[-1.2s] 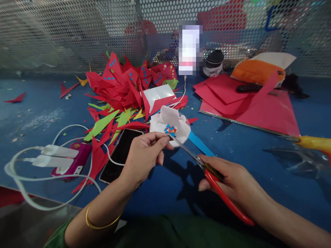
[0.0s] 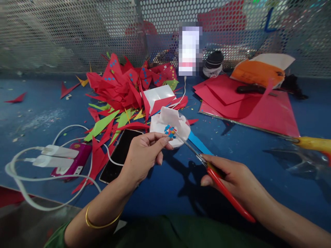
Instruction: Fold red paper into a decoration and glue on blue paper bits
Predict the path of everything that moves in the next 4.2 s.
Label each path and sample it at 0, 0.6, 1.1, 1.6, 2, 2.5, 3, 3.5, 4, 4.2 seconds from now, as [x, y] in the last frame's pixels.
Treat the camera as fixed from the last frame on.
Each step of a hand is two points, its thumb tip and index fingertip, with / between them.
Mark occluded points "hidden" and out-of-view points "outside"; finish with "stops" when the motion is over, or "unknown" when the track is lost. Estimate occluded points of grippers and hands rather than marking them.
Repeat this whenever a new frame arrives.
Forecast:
right hand: [197, 175]/[200, 175] [193, 183]/[197, 172] [197, 179]/[199, 176] [201, 177]/[195, 171] [199, 177]/[198, 174] [195, 181]/[197, 167] [196, 182]/[200, 176] [199, 177]/[196, 170] [199, 174]/[198, 170] [197, 178]/[197, 162]

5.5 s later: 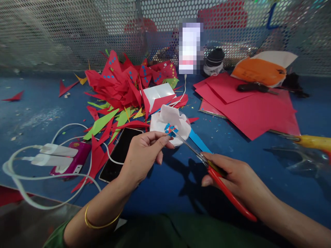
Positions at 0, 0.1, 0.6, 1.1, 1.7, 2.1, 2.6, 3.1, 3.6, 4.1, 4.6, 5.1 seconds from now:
right hand: [200, 176]/[199, 173] [199, 176]/[198, 172] [198, 173]/[199, 171] [197, 179]/[200, 170] [200, 179]/[202, 176] [200, 175]/[197, 171] [197, 174]/[199, 170] [196, 181]/[200, 173] [202, 176]/[196, 172] [198, 175]/[201, 174] [197, 176]/[197, 165] [196, 181]/[197, 168]

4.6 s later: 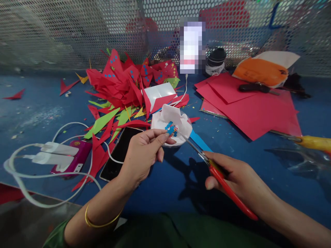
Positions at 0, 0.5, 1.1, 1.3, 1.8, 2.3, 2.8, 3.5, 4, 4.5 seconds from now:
red and yellow handled scissors: [210, 165] [208, 166] [208, 167] [209, 164] [209, 165] [210, 165] [207, 167] [207, 167] [229, 162] [244, 161]
left hand: [172, 133]/[172, 136] [172, 136]/[173, 138] [173, 135]/[173, 139] [172, 135]/[172, 139] [172, 136]/[172, 138] [170, 132]/[170, 136] [172, 135]/[172, 138] [171, 135]/[172, 138] [171, 138]/[170, 142] [138, 112]/[143, 112]
right hand: [198, 176]/[197, 165] [197, 180]/[198, 168] [201, 178]/[197, 170] [201, 176]/[200, 172] [198, 175]/[199, 173] [198, 180]/[197, 160] [197, 179]/[199, 174] [200, 177]/[199, 177] [212, 165]/[206, 150] [221, 151]/[212, 140]

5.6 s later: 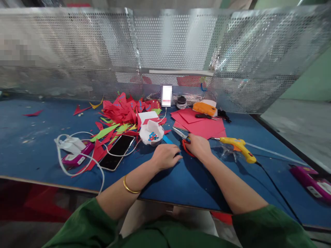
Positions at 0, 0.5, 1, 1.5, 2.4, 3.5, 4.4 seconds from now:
red paper triangle: [190, 117] [190, 117] [190, 117] [190, 120] [189, 129] [175, 151] [177, 153]
left hand: [182, 157]/[181, 155] [181, 155]/[181, 156] [181, 155]/[181, 158] [180, 154]/[180, 158] [166, 128]/[168, 129] [175, 163]/[173, 161] [169, 159]/[175, 152]

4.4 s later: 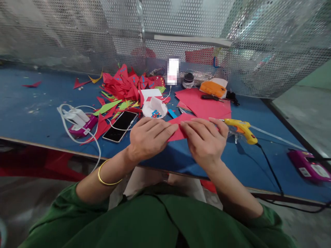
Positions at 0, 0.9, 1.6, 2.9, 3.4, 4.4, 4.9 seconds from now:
red paper triangle: [179, 128] [172, 139] [170, 136] [170, 137] stops
left hand: [171, 132]/[178, 126] [168, 151]/[170, 151] [163, 147]/[161, 150] [162, 147]/[158, 149] [164, 153]/[173, 149] [154, 164]/[162, 150] [161, 147]/[160, 150]
right hand: [187, 130]/[179, 125] [180, 154]/[174, 150] [180, 149]/[180, 153] [179, 151]/[183, 155] [179, 152]/[183, 155] [177, 170]/[178, 152] [176, 154]/[172, 149]

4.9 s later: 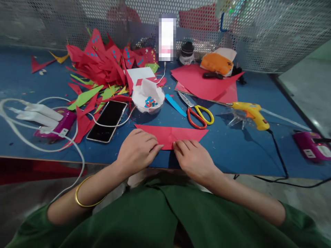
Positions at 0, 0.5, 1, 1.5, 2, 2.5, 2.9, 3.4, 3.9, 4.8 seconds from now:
red and yellow handled scissors: [193, 110] [193, 110] [193, 110] [193, 110] [193, 110] [193, 112] [194, 109] [211, 102] [201, 121] [195, 125]
red paper triangle: [171, 136] [171, 121] [170, 98] [176, 109] [176, 108] [173, 106] [170, 101] [163, 96] [159, 92] [165, 102]
left hand: [161, 145]/[160, 147] [176, 107]/[178, 118] [173, 107]/[169, 104] [179, 118]/[175, 115] [178, 118]/[174, 115] [176, 116]/[171, 113] [174, 112]/[168, 108] [168, 104]/[163, 102] [165, 101]/[159, 99] [170, 109]/[166, 107]
right hand: [179, 150]/[174, 144] [197, 128]/[180, 128] [194, 101]/[192, 96] [186, 108]/[187, 112] [189, 106]/[189, 112] [195, 112]/[194, 109] [197, 118]/[196, 105] [205, 112]/[203, 100] [205, 132]/[192, 119] [201, 133]/[185, 124]

